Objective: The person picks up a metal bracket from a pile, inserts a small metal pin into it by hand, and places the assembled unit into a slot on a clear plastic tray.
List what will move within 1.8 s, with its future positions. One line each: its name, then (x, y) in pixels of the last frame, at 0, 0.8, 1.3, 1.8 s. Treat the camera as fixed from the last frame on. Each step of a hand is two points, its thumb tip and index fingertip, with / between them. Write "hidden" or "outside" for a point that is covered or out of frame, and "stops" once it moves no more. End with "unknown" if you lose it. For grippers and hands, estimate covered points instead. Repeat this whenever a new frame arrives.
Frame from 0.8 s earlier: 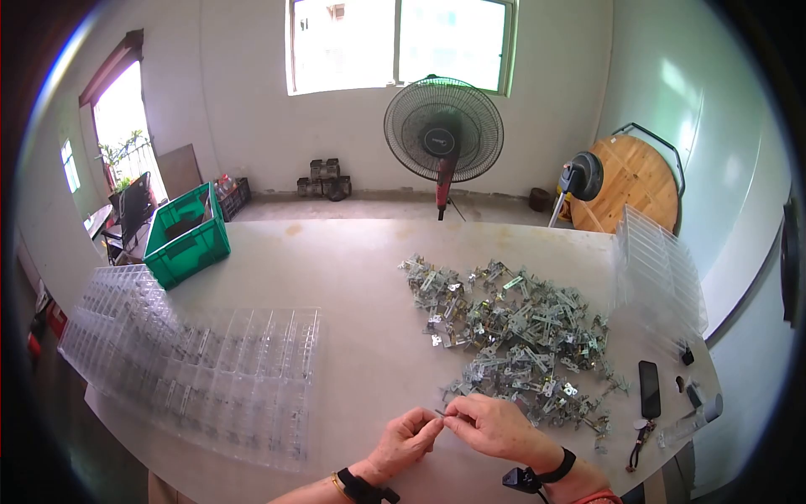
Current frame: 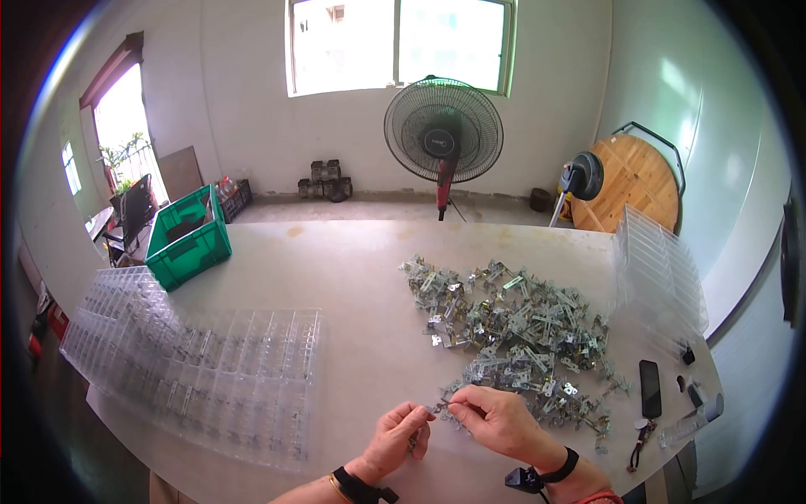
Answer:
left hand: (423, 409)/(432, 419) (410, 398)/(423, 410) (418, 404)/(428, 415) (420, 408)/(428, 417)

